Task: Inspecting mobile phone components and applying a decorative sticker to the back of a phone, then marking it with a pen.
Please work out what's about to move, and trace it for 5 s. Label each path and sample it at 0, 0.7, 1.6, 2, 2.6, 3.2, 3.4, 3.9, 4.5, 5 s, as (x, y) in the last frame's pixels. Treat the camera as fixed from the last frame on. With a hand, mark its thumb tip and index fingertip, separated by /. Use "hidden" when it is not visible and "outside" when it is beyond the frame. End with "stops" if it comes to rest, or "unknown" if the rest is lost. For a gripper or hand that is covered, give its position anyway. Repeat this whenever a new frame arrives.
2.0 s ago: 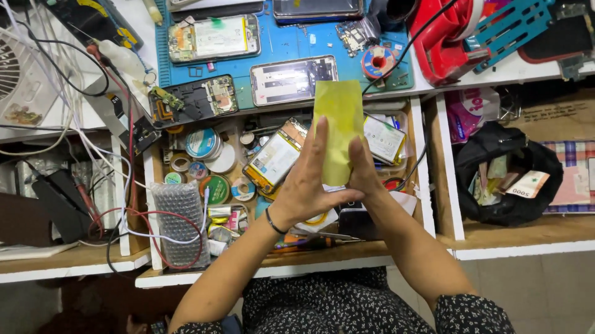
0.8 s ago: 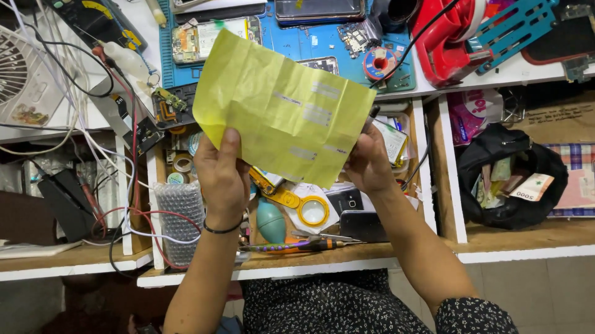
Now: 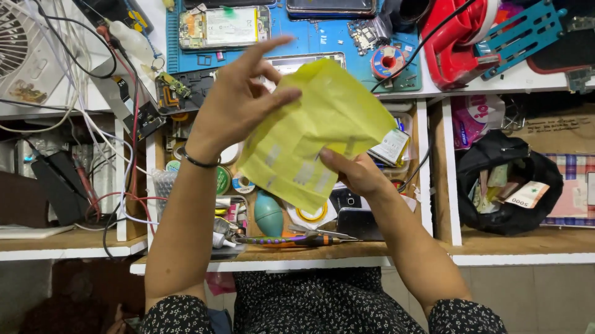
yellow label backing sheet: (316, 132) (370, 92) (399, 113) (397, 120) (401, 123) (397, 132) (396, 131) (401, 122) (407, 99) (353, 191)
small white label sticker: (305, 173) (331, 107) (344, 107) (347, 108) (349, 107) (353, 112) (352, 112) (348, 115) (299, 93) (229, 109)
left hand: (293, 94)/(290, 51) (322, 116)/(291, 82) (353, 126)/(346, 111) (352, 122)/(349, 111) (349, 117)/(350, 109) (355, 125)/(356, 118) (353, 125)/(354, 119) (350, 120)/(353, 114) (281, 83)/(289, 79) (202, 101)/(214, 97)
right hand: (329, 152)/(318, 137) (345, 123)/(344, 121) (348, 135)/(340, 156) (349, 134)/(341, 155) (371, 152)/(362, 168) (367, 146)/(357, 166) (358, 136)/(347, 161) (360, 135)/(348, 163) (378, 127)/(364, 153) (390, 213)/(367, 204)

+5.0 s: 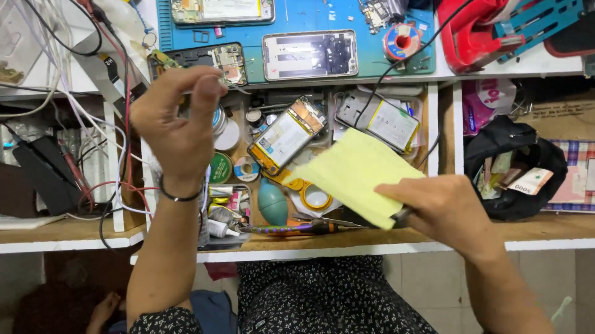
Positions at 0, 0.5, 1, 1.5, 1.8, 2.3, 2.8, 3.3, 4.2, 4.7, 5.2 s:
yellow label backing sheet: (358, 176) (343, 213) stops
ballpoint pen: (400, 216) (346, 171) (351, 147) (388, 130) (385, 132) (384, 133) (390, 130) (391, 126) (389, 128) stops
small white label sticker: (236, 89) (307, 146) (320, 147) (357, 122) (353, 124) (353, 127) (356, 125) (356, 123) (356, 124) (355, 121) (353, 119)
rose-gold phone with Misfits skull sticker: (310, 55) (310, 55) (310, 55) (313, 53) (317, 61) (323, 58) (319, 34) (316, 30) (309, 27) (310, 1) (311, 19)
left hand: (209, 80)/(220, 75) (297, 149)/(286, 138) (312, 153)/(301, 139) (279, 72)/(276, 81) (280, 72)/(276, 81) (276, 58)/(279, 64) (274, 28)/(287, 19) (275, 17)/(288, 6) (268, 8)/outside (266, 2)/outside (269, 2)/outside
right hand: (401, 199)/(379, 191) (339, 134)/(311, 138) (326, 138)/(320, 142) (362, 119)/(356, 121) (360, 121)/(352, 124) (360, 122)/(353, 126) (364, 123)/(358, 130) (362, 122)/(358, 131) (363, 120)/(358, 130) (362, 123)/(354, 123) (362, 128)/(350, 116)

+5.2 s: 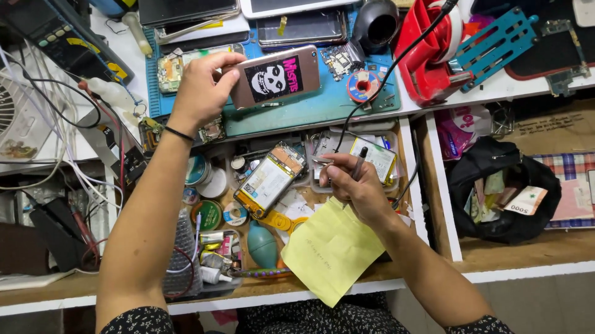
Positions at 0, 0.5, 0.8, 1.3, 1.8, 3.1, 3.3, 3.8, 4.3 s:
ballpoint pen: (357, 171) (365, 165) (362, 147) (354, 155) (350, 159) (319, 174) (318, 176) (330, 173) (342, 170)
small white label sticker: (322, 162) (334, 147) (329, 118) (314, 132) (311, 141) (319, 125) (321, 124) (289, 112) (303, 149)
rose-gold phone with Misfits skull sticker: (275, 77) (272, 52) (304, 98) (320, 140) (318, 146) (313, 140) (316, 140) (311, 156) (305, 176)
left hand: (235, 69)/(246, 57) (237, 84)/(237, 69) (274, 140)/(270, 122) (294, 143)/(286, 115) (304, 146)/(299, 141) (320, 144)/(317, 137) (321, 140)/(319, 135) (285, 126)/(282, 126) (293, 147)/(288, 153)
right hand: (331, 170)/(319, 159) (339, 160)/(334, 142) (320, 146)/(329, 115) (312, 156)/(316, 126) (310, 164)/(308, 138) (313, 167)/(320, 131) (313, 167)/(321, 131) (312, 171)/(335, 121) (307, 179)/(309, 127)

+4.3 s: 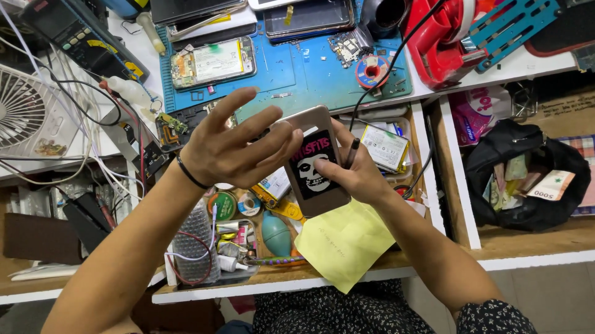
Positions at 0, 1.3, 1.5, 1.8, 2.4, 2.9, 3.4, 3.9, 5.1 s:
ballpoint pen: (351, 154) (352, 156) (355, 157) (357, 148) (358, 148) (379, 134) (346, 134) (369, 128) (355, 120)
small white label sticker: (310, 132) (305, 135) (306, 134) (316, 123) (331, 106) (342, 94) (306, 117) (285, 87) (318, 104)
rose-gold phone with Misfits skull sticker: (314, 161) (314, 165) (318, 165) (320, 156) (318, 157) (340, 134) (318, 151) (307, 117) (327, 127)
left hand: (300, 130)/(295, 137) (293, 159)/(298, 135) (287, 149)/(295, 135) (291, 183)/(323, 119) (302, 180)/(330, 118) (268, 186)/(271, 173) (309, 150)/(310, 141) (303, 127)/(295, 118) (319, 137)/(316, 125)
right hand: (316, 165)/(316, 113) (318, 165)/(318, 117) (320, 165)/(322, 114) (321, 155)/(325, 109) (324, 153)/(325, 108) (351, 120)/(356, 82) (328, 132)/(325, 102) (338, 113)/(332, 100) (317, 107)/(320, 107)

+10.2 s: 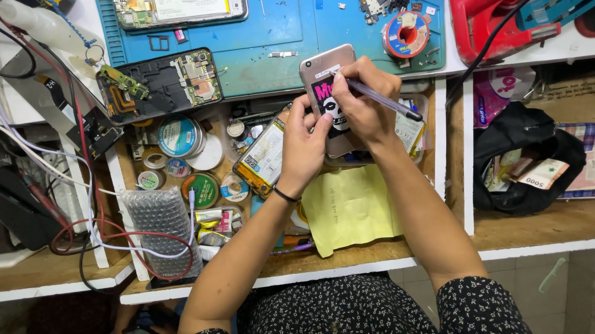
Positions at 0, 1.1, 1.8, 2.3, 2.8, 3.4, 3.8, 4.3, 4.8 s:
ballpoint pen: (377, 96) (384, 93) (383, 98) (403, 99) (389, 142) (424, 129) (381, 82) (379, 96) (377, 94)
small white label sticker: (326, 71) (328, 70) (325, 71) (316, 56) (349, 49) (331, 59) (323, 65) stops
rose-gold phone with Misfits skull sticker: (337, 100) (338, 101) (335, 102) (328, 90) (348, 94) (339, 94) (334, 97) stops
left hand: (329, 115)/(326, 101) (329, 113)/(325, 99) (325, 114)/(322, 98) (318, 107)/(315, 92) (358, 167)/(300, 88) (329, 117)/(328, 107) (323, 118)/(322, 108) stops
right hand: (339, 74)/(343, 82) (350, 67)/(354, 60) (346, 72)/(348, 66) (384, 69)/(380, 51) (362, 113)/(361, 114) (418, 95)/(423, 62) (338, 66)/(343, 61) (343, 70)/(343, 71) (340, 67)/(341, 72)

